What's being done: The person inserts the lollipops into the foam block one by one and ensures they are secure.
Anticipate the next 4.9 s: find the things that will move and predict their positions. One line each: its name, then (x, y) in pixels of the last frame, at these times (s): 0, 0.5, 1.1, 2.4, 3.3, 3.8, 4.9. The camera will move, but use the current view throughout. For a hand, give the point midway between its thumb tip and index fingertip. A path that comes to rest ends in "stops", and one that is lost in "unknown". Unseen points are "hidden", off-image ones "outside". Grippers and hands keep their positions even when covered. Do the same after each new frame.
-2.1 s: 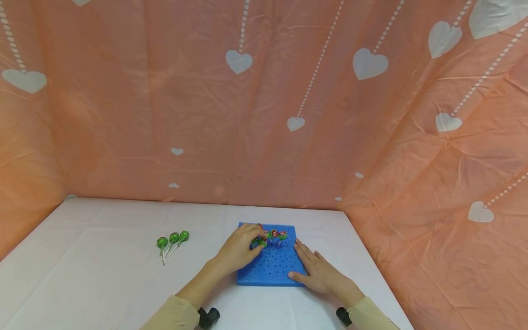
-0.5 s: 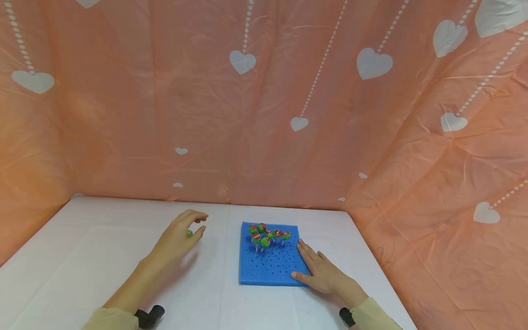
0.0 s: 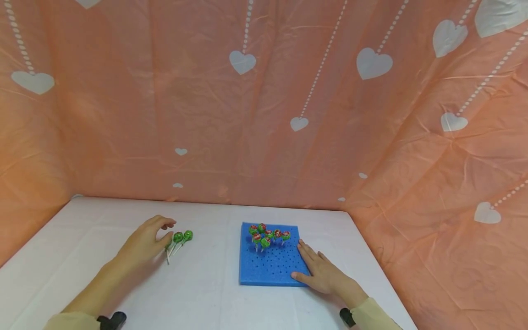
green and red wrapped lollipop: (167, 244) (167, 244) (167, 242) (175, 239) (200, 242) (217, 244) (255, 241)
left hand: (171, 229) (166, 236) (166, 242) (174, 240) (198, 244) (216, 245) (254, 242)

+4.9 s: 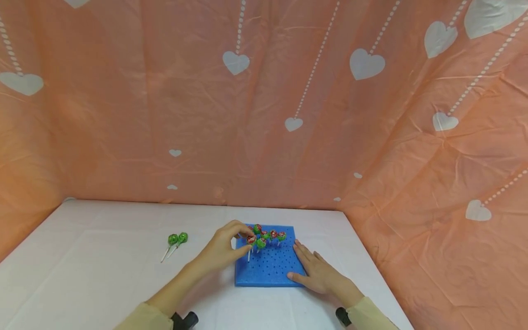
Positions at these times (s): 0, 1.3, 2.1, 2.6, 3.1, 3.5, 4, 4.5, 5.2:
green and red wrapped lollipop: (251, 242) (273, 241) stops
left hand: (250, 243) (272, 243) (270, 245) (270, 246) (270, 245) (271, 241) (259, 234) (233, 230) (194, 227)

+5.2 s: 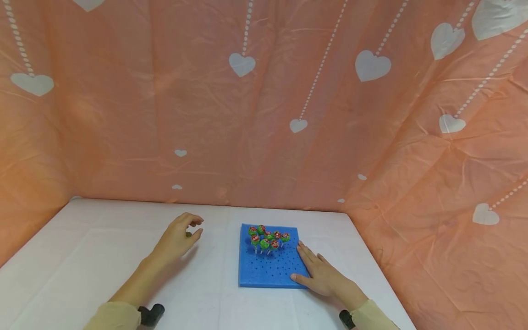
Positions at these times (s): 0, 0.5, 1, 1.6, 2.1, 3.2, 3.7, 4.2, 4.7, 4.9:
green and red wrapped lollipop: hidden hidden (176, 238) (176, 237) (182, 228) (218, 225) (237, 230) (256, 234) (275, 239) (280, 241)
left hand: (198, 227) (181, 232) (178, 238) (177, 237) (181, 227) (215, 225) (235, 229) (255, 234) (275, 239) (279, 241)

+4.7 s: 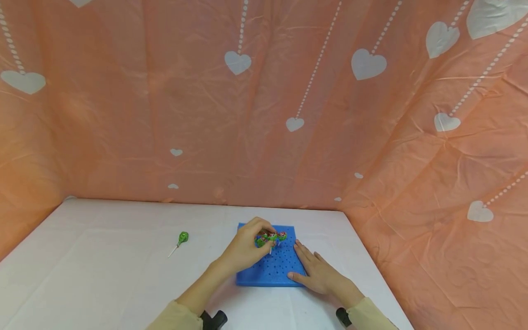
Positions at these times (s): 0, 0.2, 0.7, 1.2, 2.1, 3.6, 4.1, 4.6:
left hand: (271, 238) (276, 240) (277, 246) (276, 246) (274, 250) (246, 234) (216, 229) (192, 227)

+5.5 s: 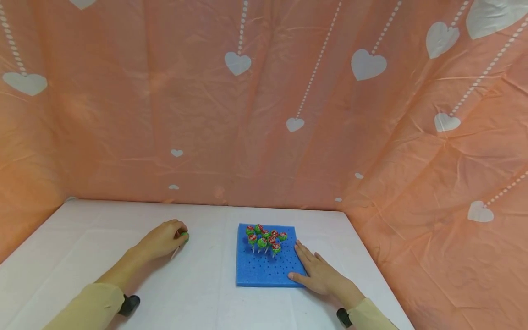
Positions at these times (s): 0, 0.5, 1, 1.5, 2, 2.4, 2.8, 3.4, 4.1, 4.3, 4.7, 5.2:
green and red wrapped lollipop: (184, 237) (183, 235) (188, 231) (196, 226) (212, 227) (228, 230) (240, 236) (261, 241) (281, 244) stops
left hand: (184, 237) (185, 236) (187, 231) (195, 226) (211, 227) (226, 231) (239, 236) (261, 243) (282, 244) stops

